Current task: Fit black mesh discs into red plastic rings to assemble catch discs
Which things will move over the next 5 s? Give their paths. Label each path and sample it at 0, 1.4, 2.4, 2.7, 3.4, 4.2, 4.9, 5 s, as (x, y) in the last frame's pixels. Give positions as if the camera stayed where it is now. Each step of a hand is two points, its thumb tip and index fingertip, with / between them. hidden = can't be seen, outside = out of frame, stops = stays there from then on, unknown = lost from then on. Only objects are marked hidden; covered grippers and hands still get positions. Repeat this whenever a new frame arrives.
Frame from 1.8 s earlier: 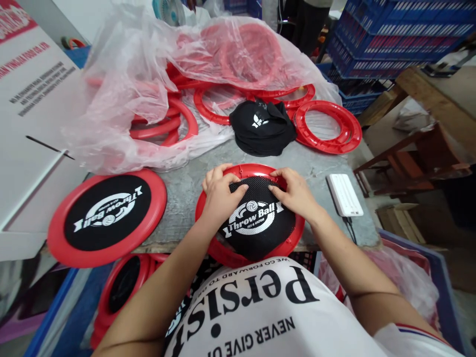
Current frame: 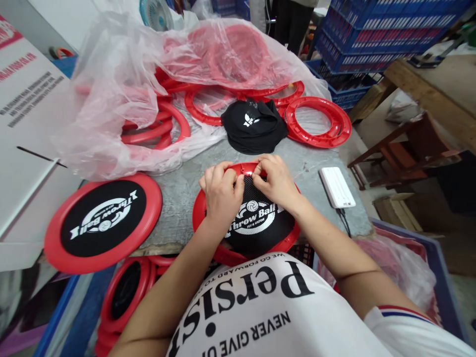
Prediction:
red plastic ring with black mesh disc: (248, 213) (248, 216) (248, 218) (250, 218) (254, 218) (257, 220) stops
left hand: (239, 175)/(239, 183) (236, 178)/(236, 186) (235, 182)/(237, 186) (235, 181)/(236, 186) (236, 192)/(239, 183) (238, 185)/(240, 189) stops
right hand: (255, 173)/(256, 178) (254, 173)/(255, 179) (245, 179)/(248, 183) (247, 178)/(247, 183) (257, 180)/(252, 178) (249, 183)/(249, 187) stops

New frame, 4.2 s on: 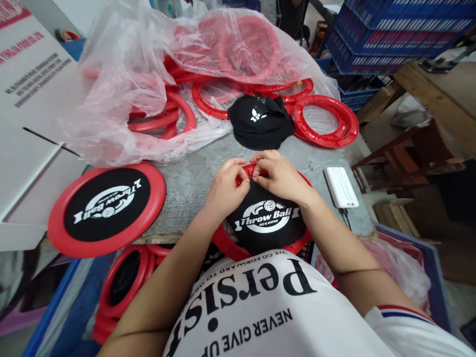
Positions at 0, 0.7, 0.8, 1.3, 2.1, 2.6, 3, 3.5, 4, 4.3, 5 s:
red plastic ring with black mesh disc: (262, 214) (264, 215) (264, 215) (270, 212) (274, 210) stops
left hand: (245, 179)/(247, 182) (244, 178)/(246, 182) (243, 178)/(245, 182) (242, 193)/(242, 183) (255, 187)/(257, 187) (258, 190)/(257, 193) (258, 193)/(259, 195) (260, 187)/(263, 182) (257, 181)/(256, 185) (255, 179)/(254, 184) (254, 178)/(254, 182)
right hand: (256, 177)/(255, 181) (257, 175)/(258, 181) (257, 176)/(258, 181) (272, 177)/(265, 172) (264, 175)/(264, 178) (267, 181)/(264, 181) (267, 185)/(262, 185) (264, 183)/(263, 183) (266, 177)/(264, 176) stops

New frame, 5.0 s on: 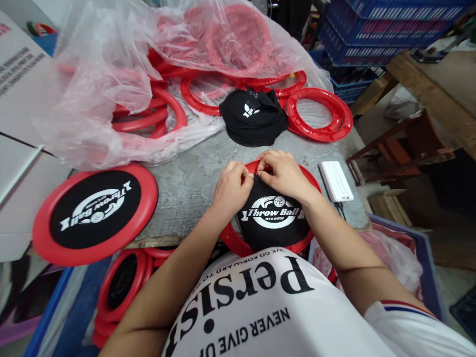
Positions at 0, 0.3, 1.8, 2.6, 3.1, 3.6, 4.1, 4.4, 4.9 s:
red plastic ring with black mesh disc: (270, 209) (269, 208) (277, 210) (250, 204) (245, 207) stops
left hand: (247, 176)/(247, 180) (244, 189)/(251, 182) (247, 182)/(247, 187) (233, 176)/(231, 178) (233, 179)/(232, 187) (235, 185)/(231, 183) (236, 180)/(233, 184) (237, 179)/(238, 177) (235, 174)/(236, 175)
right hand: (262, 171)/(259, 173) (261, 178)/(254, 173) (257, 176)/(260, 181) (268, 169)/(268, 158) (265, 175)/(267, 165) stops

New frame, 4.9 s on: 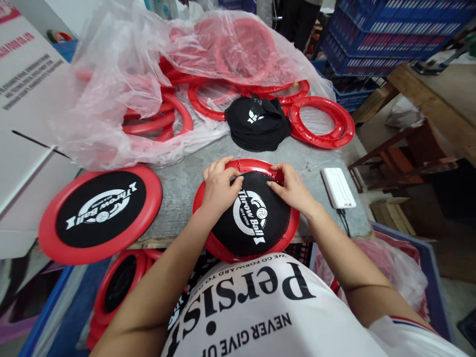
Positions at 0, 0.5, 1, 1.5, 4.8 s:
red plastic ring with black mesh disc: (247, 210) (250, 214) (250, 213) (249, 213) (261, 226)
left hand: (239, 178)/(241, 180) (244, 179)/(245, 182) (243, 175)/(243, 180) (241, 175)/(240, 179) (247, 180)/(250, 184)
right hand: (269, 183)/(271, 172) (259, 176)/(258, 176) stops

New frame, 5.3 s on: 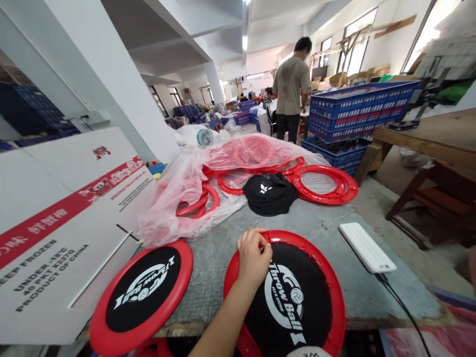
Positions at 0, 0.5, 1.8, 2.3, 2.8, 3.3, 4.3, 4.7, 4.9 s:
red plastic ring with black mesh disc: (284, 296) (277, 287) (276, 277) (278, 282) (278, 286) (279, 290) (281, 292) (286, 289) (289, 289)
left hand: (263, 246)/(265, 250) (265, 249)/(266, 252) (265, 244)/(267, 249) (264, 244)/(265, 247) (264, 245)/(266, 249) (264, 246)/(266, 250) (266, 245)/(268, 250) (263, 257)/(268, 246) (268, 256)/(272, 250)

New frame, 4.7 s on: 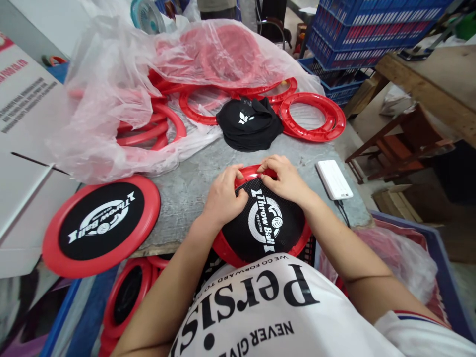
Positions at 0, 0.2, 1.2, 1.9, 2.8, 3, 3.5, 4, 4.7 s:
left hand: (239, 191)/(244, 180) (244, 189)/(249, 184) (257, 194)/(251, 195) (252, 185)/(252, 189) (249, 180)/(250, 184) (248, 180)/(249, 184) (252, 179)/(252, 183) (253, 179)/(253, 183) (252, 185)/(253, 187)
right hand: (263, 176)/(259, 175) (255, 182)/(254, 181) (273, 184)/(265, 177) (264, 185)/(264, 181) (264, 177)/(265, 181) (264, 177)/(266, 180) (265, 173)/(261, 174) (257, 181)/(260, 183) (259, 179)/(261, 181)

